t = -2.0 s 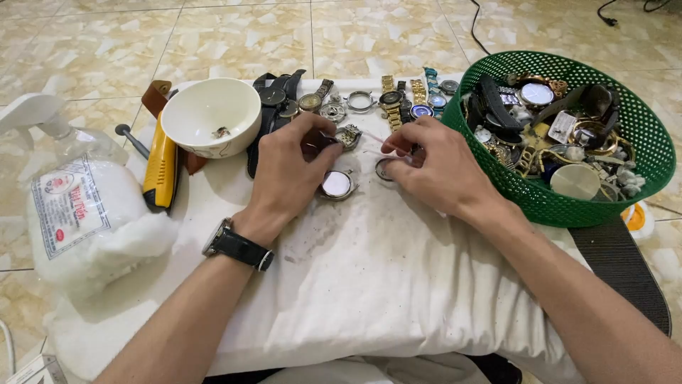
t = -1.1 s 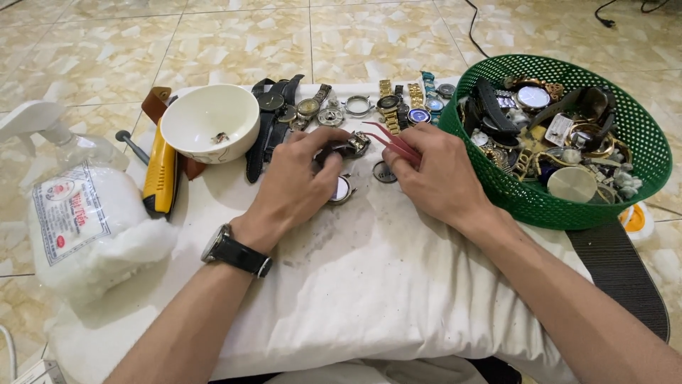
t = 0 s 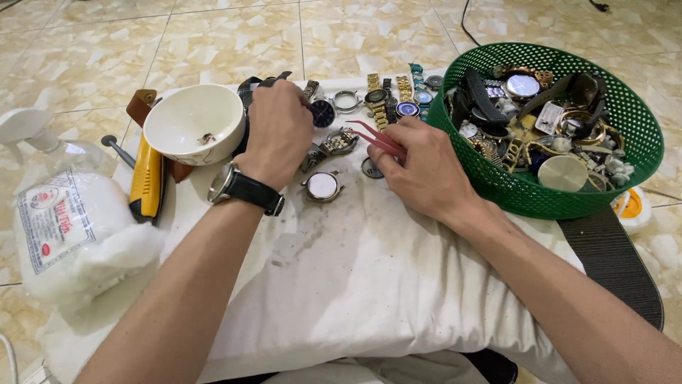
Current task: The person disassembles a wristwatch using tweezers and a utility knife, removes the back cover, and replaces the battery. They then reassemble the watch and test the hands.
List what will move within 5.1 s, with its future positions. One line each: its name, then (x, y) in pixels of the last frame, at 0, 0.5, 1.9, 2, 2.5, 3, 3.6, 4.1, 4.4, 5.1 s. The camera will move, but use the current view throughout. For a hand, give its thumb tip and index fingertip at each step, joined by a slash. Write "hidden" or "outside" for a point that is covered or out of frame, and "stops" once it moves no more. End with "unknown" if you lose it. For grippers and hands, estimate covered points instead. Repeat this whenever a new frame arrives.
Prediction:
red curved tweezers: (378, 140) (377, 141) (379, 148) (379, 141) (378, 141) (378, 140) (379, 148) (380, 151) (381, 149) (372, 185)
left hand: (300, 111)/(303, 111) (289, 97)/(300, 99) (319, 180)/(304, 143) (323, 197)/(307, 159) (316, 192)/(310, 176) (316, 195)/(309, 180) (327, 206)/(312, 172) (327, 206)/(311, 175) (333, 203)/(313, 172) (329, 208)/(317, 175)
right hand: (377, 151)/(377, 151) (376, 152)/(378, 154) (372, 163)/(376, 150) (382, 155)/(379, 153) (380, 153)/(378, 148) (379, 154)/(377, 149) (381, 170)/(375, 154) (377, 168)/(374, 152) (363, 161)/(370, 147) (363, 186)/(364, 184)

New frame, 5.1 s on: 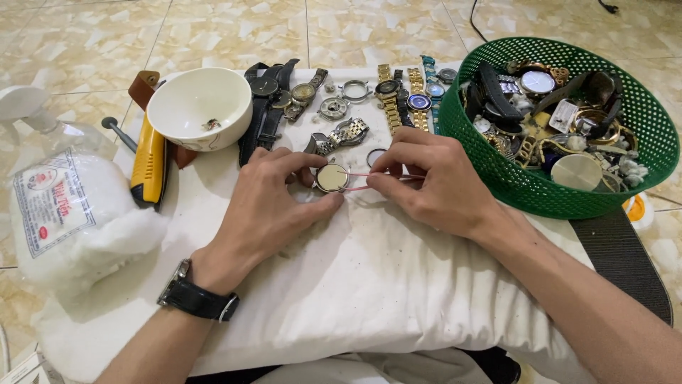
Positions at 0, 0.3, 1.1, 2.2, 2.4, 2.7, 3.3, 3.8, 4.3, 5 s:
red curved tweezers: (384, 180) (382, 182) (380, 174) (400, 152) (400, 152) (400, 152) (400, 152) (396, 148) (389, 132) (398, 133)
plain shiny steel case back: (331, 178) (332, 178) (325, 169) (276, 181) (269, 182) (270, 182) (277, 182) hidden hidden hidden
left hand: (337, 201)/(326, 168) (338, 201)/(325, 168) (336, 191)/(318, 165) (289, 192)/(262, 170) (282, 193)/(255, 171) (282, 194)/(256, 173) (284, 191)/(260, 161) (338, 198)/(313, 146) (357, 186)/(316, 144) (353, 193)/(324, 160)
right hand: (373, 180)/(374, 179) (372, 182)/(374, 180) (370, 176)/(370, 171) (531, 170)/(525, 148) unknown

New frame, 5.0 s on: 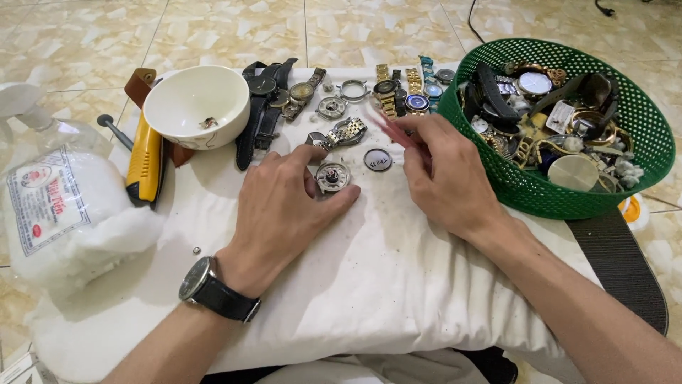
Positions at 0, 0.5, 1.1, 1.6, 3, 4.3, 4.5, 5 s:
red curved tweezers: (396, 132) (397, 135) (423, 166) (420, 172) (385, 120) (369, 135) stops
steel case back with writing inside: (377, 160) (377, 160) (377, 160) (373, 160) (337, 162) (331, 175) stops
left hand: (351, 193)/(322, 159) (349, 194)/(319, 158) (348, 196)/(320, 183) (348, 194)/(319, 182) (333, 170)/(335, 157) (338, 189)/(327, 150) (336, 190)/(328, 150) (332, 187)/(327, 156)
right hand: (413, 152)/(399, 124) (401, 145)/(400, 140) (433, 174)/(437, 176) (418, 179)/(421, 177) (354, 143)/(358, 169) (349, 168)/(356, 180) stops

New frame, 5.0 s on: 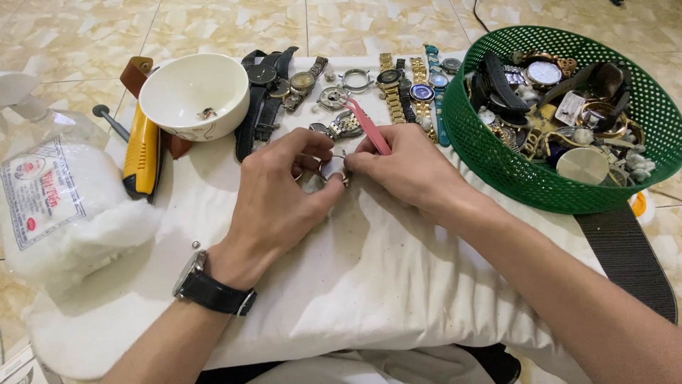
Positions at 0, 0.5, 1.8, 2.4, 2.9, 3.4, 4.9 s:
red curved tweezers: (371, 129) (373, 128) (379, 166) (379, 168) (369, 166) (367, 160) (383, 115)
steel case back with writing inside: (334, 169) (337, 169) (338, 168) (336, 168) (337, 168) (336, 167) (372, 146)
left hand: (335, 180)/(331, 148) (329, 178)/(331, 151) (331, 179)/(329, 152) (330, 178)/(328, 151) (333, 178)/(329, 151) (333, 173)/(329, 153) (318, 140)/(321, 130)
right hand: (353, 162)/(356, 170) (356, 154)/(359, 160) (378, 165)/(397, 193) (373, 169)/(407, 193) (365, 165)/(401, 187) (376, 161)/(391, 198) (389, 121)/(374, 150)

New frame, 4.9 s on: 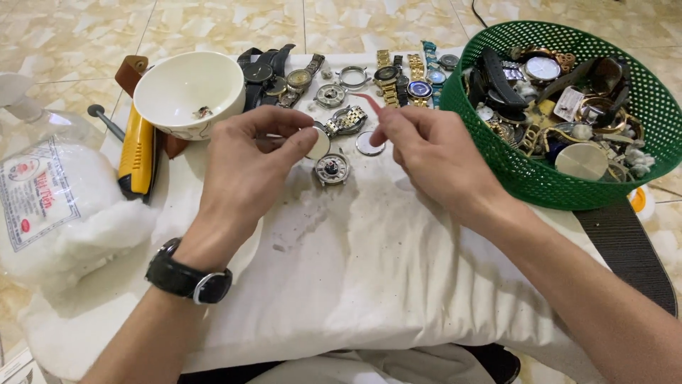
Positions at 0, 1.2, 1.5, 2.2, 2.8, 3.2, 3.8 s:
red curved tweezers: (378, 112) (364, 125) (371, 125) (379, 151) (553, 130) (543, 126) (562, 110)
plain shiny steel case back: (317, 143) (321, 160) (291, 178) (296, 180) (303, 183) stops
rose-gold watch with wide link bracelet: hidden hidden (504, 128) (504, 128) (504, 128) (505, 118) (488, 114)
left hand: (313, 137)/(316, 127) (306, 156)/(319, 140) (283, 165)/(293, 149) (373, 111)/(376, 94) (489, 143)/(495, 106) (512, 125)/(486, 119) (477, 96)/(475, 99)
right hand: (384, 117)/(371, 147) (373, 132)/(361, 154) (381, 130)/(372, 144) (380, 137)/(372, 145) (564, 135)/(572, 134) (560, 133)/(554, 124) (569, 117)/(560, 125)

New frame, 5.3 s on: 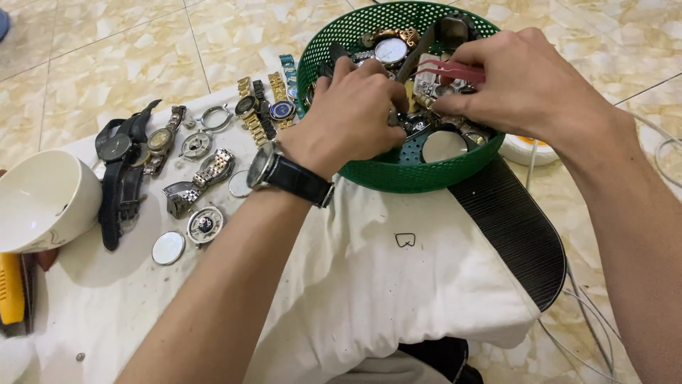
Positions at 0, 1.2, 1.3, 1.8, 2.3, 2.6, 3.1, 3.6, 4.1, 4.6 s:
red curved tweezers: (454, 70) (428, 83) (413, 81) (411, 110) (402, 109) (410, 101) (412, 49) (275, 103) (254, 129) (257, 139)
rose-gold watch with wide link bracelet: hidden (341, 107) (344, 106) (373, 114) (370, 130) (374, 130) (384, 132) stops
black leather strap watch: (339, 55) (339, 55) (339, 55) (365, 77) (361, 71) stops
small round silver battery: hidden hidden hidden hidden hidden hidden (346, 74) (248, 155) (225, 181) (221, 201)
left hand: (393, 137)/(399, 114) (336, 65)/(343, 61) (342, 64)/(343, 62) (318, 54)/(348, 58) (322, 94)/(343, 90) (340, 97)/(333, 83) (346, 88)/(337, 77) (253, 168)/(234, 161) (226, 200)/(192, 140) (219, 212)/(200, 156)
right hand: (446, 109)/(464, 88) (435, 103)/(422, 103) (405, 102)/(399, 103) (404, 125)/(421, 127) (412, 127)/(396, 122) (405, 122)/(406, 118) (381, 68)/(379, 77) (263, 149)/(263, 148) (240, 179)/(244, 170) (248, 184)/(249, 179)

